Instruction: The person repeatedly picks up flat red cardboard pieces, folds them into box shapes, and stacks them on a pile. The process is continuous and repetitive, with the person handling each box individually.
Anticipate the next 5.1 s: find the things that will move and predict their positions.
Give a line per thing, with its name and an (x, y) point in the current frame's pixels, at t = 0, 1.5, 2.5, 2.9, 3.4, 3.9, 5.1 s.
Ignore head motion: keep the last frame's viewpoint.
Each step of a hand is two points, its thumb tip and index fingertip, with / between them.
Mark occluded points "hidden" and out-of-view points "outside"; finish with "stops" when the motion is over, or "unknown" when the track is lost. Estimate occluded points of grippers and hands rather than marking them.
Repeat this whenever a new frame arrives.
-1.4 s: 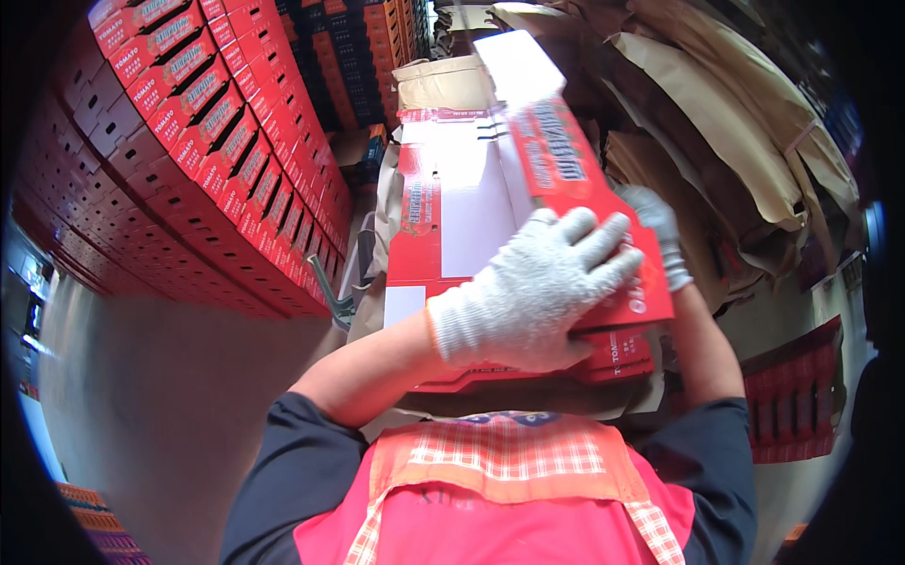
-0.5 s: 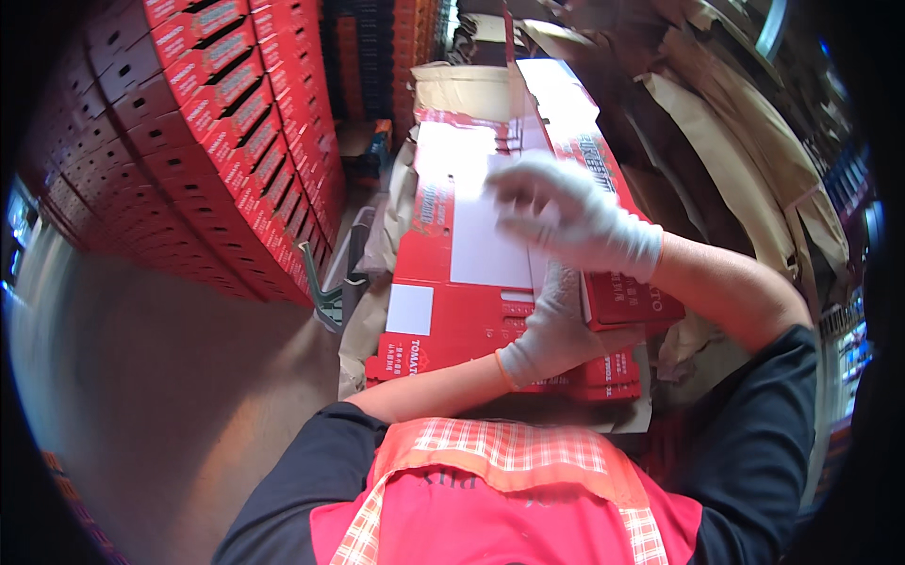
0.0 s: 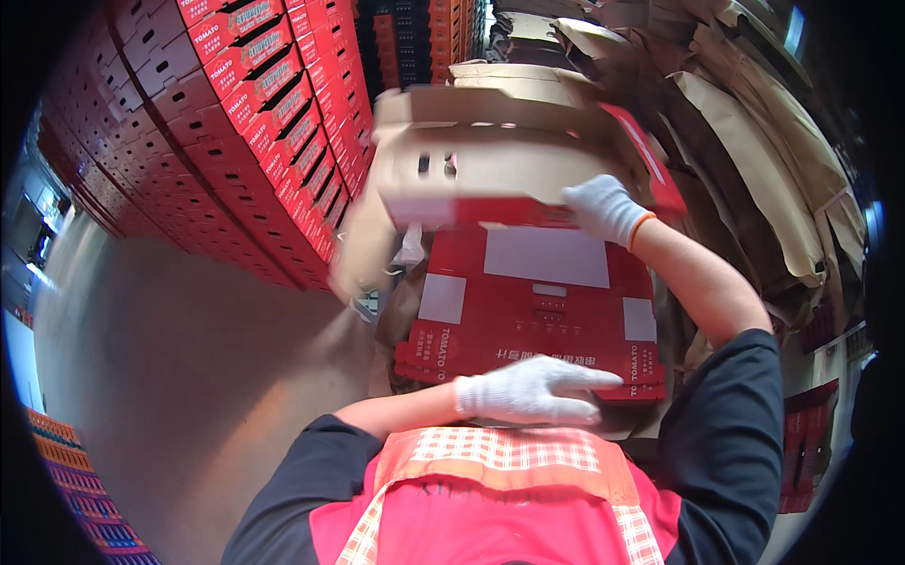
red cardboard tomato box: (502, 169) (553, 280) (548, 250) (544, 250) (534, 263) (572, 246) (505, 218)
left hand: (579, 405)/(601, 373) (456, 279)/(458, 260) (642, 303)/(628, 205) (648, 317)/(626, 229) (581, 161)/(583, 121) (550, 404)/(587, 260) (480, 328)/(491, 292)
right hand: (577, 211)/(577, 205) (621, 317)/(626, 291) (652, 200)/(669, 171) (676, 216)/(687, 222) (594, 262)/(591, 191) (588, 321)/(586, 326) (510, 254)/(508, 220)

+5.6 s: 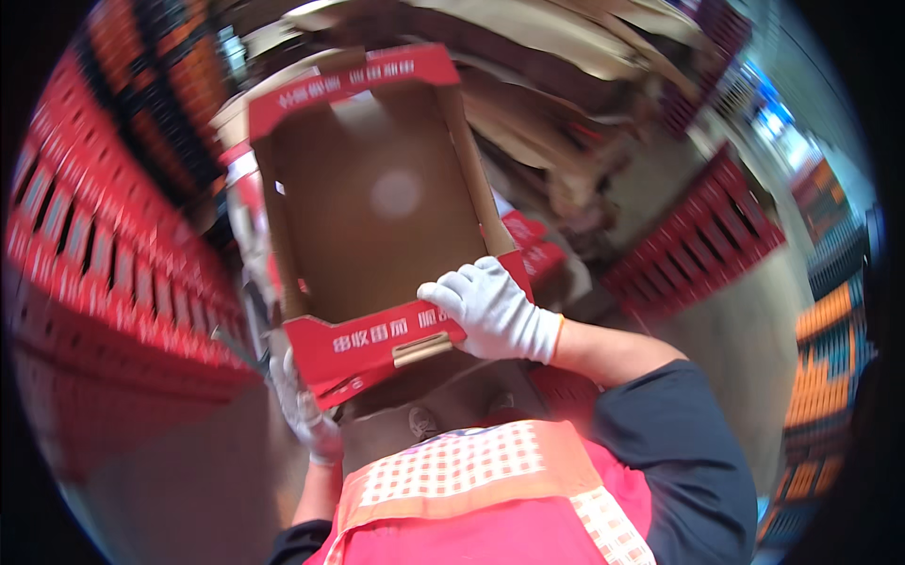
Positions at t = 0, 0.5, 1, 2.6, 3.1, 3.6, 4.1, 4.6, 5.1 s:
red cardboard tomato box: (379, 219) (675, 335) (628, 354) hidden hidden hidden hidden hidden hidden
stack of flat red cardboard box blanks: (526, 243) (526, 243) (526, 243) (526, 243) (526, 243) (526, 243) (526, 243) (526, 243) (331, 189)
left hand: (300, 395)/(278, 357) (565, 439)/(581, 420) (571, 425)/(578, 408) (330, 327)/(300, 302) (331, 284)/(295, 273) (320, 305)/(290, 303) (319, 287)/(292, 274) (294, 289)/(293, 288) (297, 301)/(304, 297)
right hand: (456, 329)/(428, 292) (635, 423)/(664, 387) (606, 413)/(620, 389) unknown

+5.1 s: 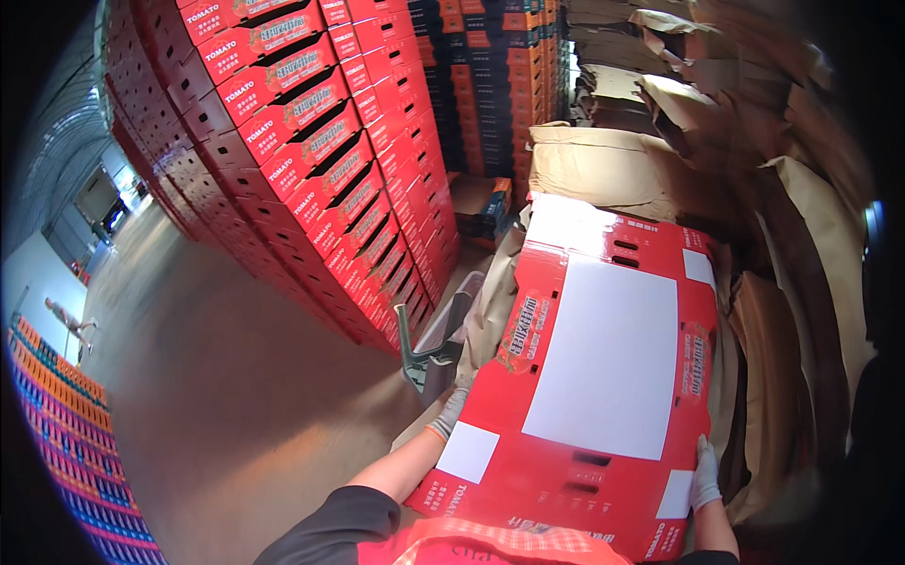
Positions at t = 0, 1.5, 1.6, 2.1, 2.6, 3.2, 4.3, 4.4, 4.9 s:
stack of flat red cardboard box blanks: (601, 360) (477, 333) (484, 334) (445, 414) outside (580, 412) (526, 338) (526, 336) (543, 364)
left hand: (485, 379)/(494, 372) (323, 239)/(338, 240) (335, 244)/(349, 242) (423, 288)/(419, 269) (552, 490)/(584, 432) (532, 527)/(559, 485) (423, 379)/(413, 378) (421, 384)/(409, 379) (441, 370)/(463, 374)
right hand: (703, 436)/(692, 433) (530, 389)/(514, 379) (530, 383)/(511, 375) (511, 408)/(538, 388) (565, 547)/(558, 516) outside (661, 350)/(681, 344) (663, 346)/(676, 343) (672, 428)/(696, 420)

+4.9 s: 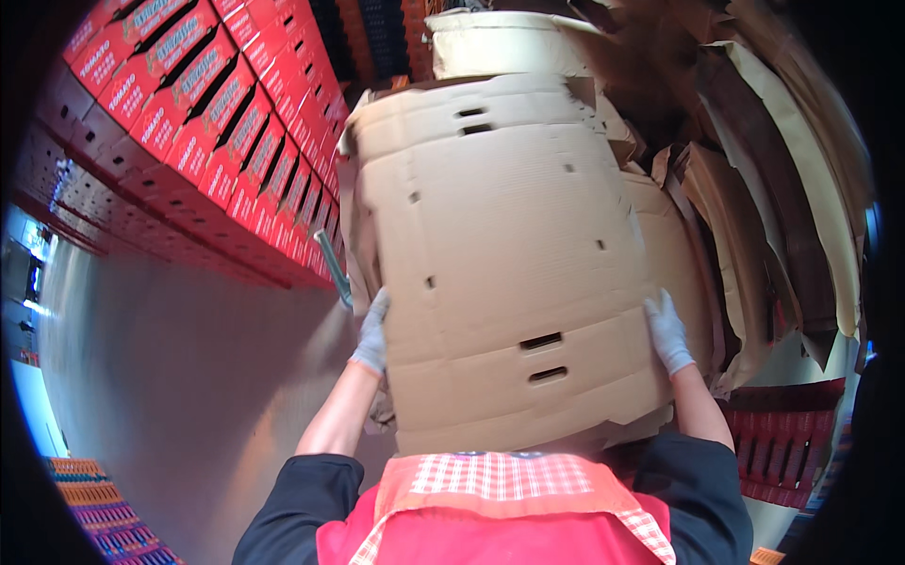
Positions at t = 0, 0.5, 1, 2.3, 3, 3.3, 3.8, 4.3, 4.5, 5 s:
stack of flat red cardboard box blanks: (506, 254) (545, 258) (569, 277) (547, 502) stops
red cardboard tomato box: hidden hidden hidden (587, 297) (588, 311) (590, 286) (568, 348) (555, 355) (554, 339) (555, 361)
left hand: (385, 290)/(410, 287) (420, 274)/(401, 278) (450, 283)/(415, 269) (498, 354)/(503, 329) (473, 349)/(468, 311) (470, 338)/(459, 309) (600, 427)/(597, 406) (700, 398)/(680, 289) (701, 415)/(688, 303) (743, 394)/(738, 224)
right hand: (644, 301)/(664, 291) (662, 327)/(676, 312) (656, 305)/(684, 279) (665, 347)/(669, 333) (645, 369)/(654, 325) (675, 309)/(660, 279) (674, 406)/(688, 337) (774, 273)/(788, 236) (769, 295)/(773, 292) (667, 343)/(682, 266)

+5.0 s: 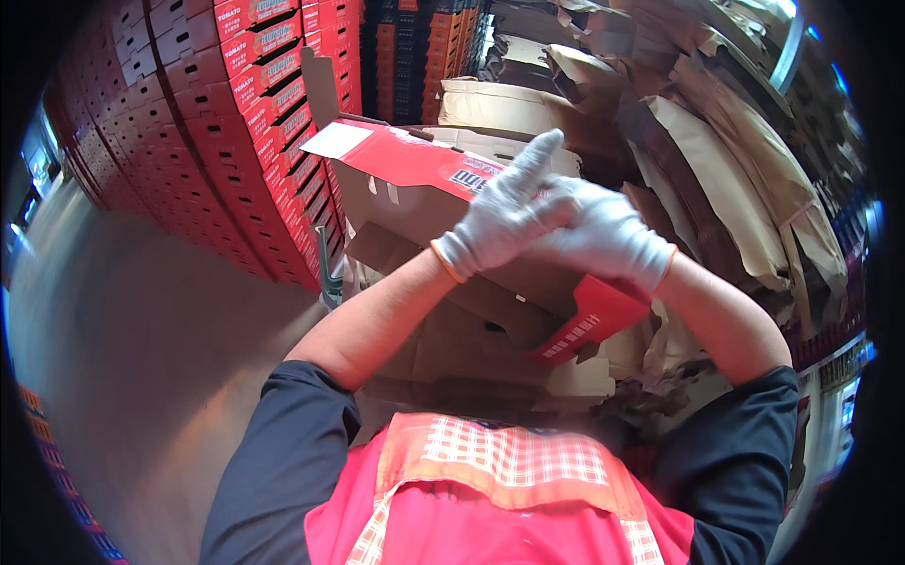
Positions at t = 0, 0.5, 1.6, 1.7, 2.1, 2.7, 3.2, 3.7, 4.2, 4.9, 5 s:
red cardboard tomato box: (474, 240) (502, 240) (558, 210) (559, 199) (493, 196) (505, 286) (514, 315) (510, 276) (568, 220) (470, 256) (468, 256)
left hand: (574, 204)/(554, 134) (479, 385)/(471, 258) (624, 368)/(618, 273) (618, 345)/(592, 250) (580, 391)/(572, 325) (407, 353)/(429, 342) (440, 413)/(435, 397) (437, 293)/(418, 256) (500, 331)/(514, 325) (588, 293)/(547, 221) (590, 294)/(549, 222)
right hand: (546, 229)/(553, 187) (588, 268)/(577, 270) (548, 270)/(549, 252) (522, 254)/(517, 223) (510, 217)/(515, 199) (573, 390)/(549, 361) (583, 434)/(564, 414) (569, 313)/(582, 278) (641, 237)/(625, 177) (608, 189)/(617, 195) (608, 191)/(619, 202)

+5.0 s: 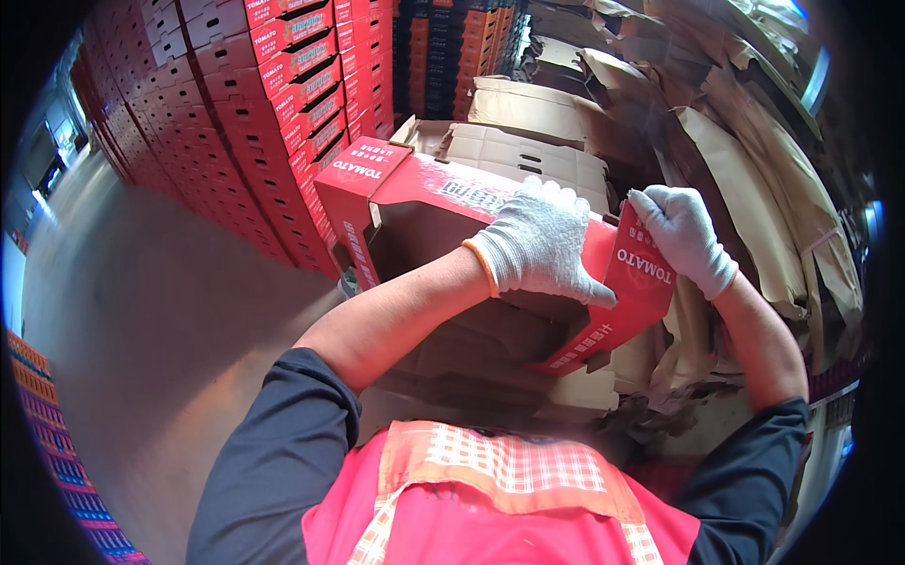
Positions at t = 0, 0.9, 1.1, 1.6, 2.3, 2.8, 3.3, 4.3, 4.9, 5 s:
red cardboard tomato box: (481, 254) (519, 230) (515, 231) (613, 230) (597, 221) (456, 263) (647, 375) (610, 541) (619, 529) (619, 529)
left hand: (600, 304)/(565, 227) (436, 312)/(451, 248) (424, 377)/(414, 242) (646, 363)/(670, 268) (641, 373)/(609, 261) (374, 352)/(359, 312) (400, 364)/(410, 353) (512, 544)/(522, 541) (498, 459)/(527, 443) (462, 355)/(466, 321)
right hand: (627, 199)/(638, 211) (600, 212)/(593, 160) (611, 258)/(599, 251) (693, 245)/(685, 231) (536, 249)/(543, 235) (455, 356)/(456, 302) (517, 488)/(584, 451) (533, 553)/(566, 549) (564, 500)/(573, 485) (582, 433)/(580, 423)

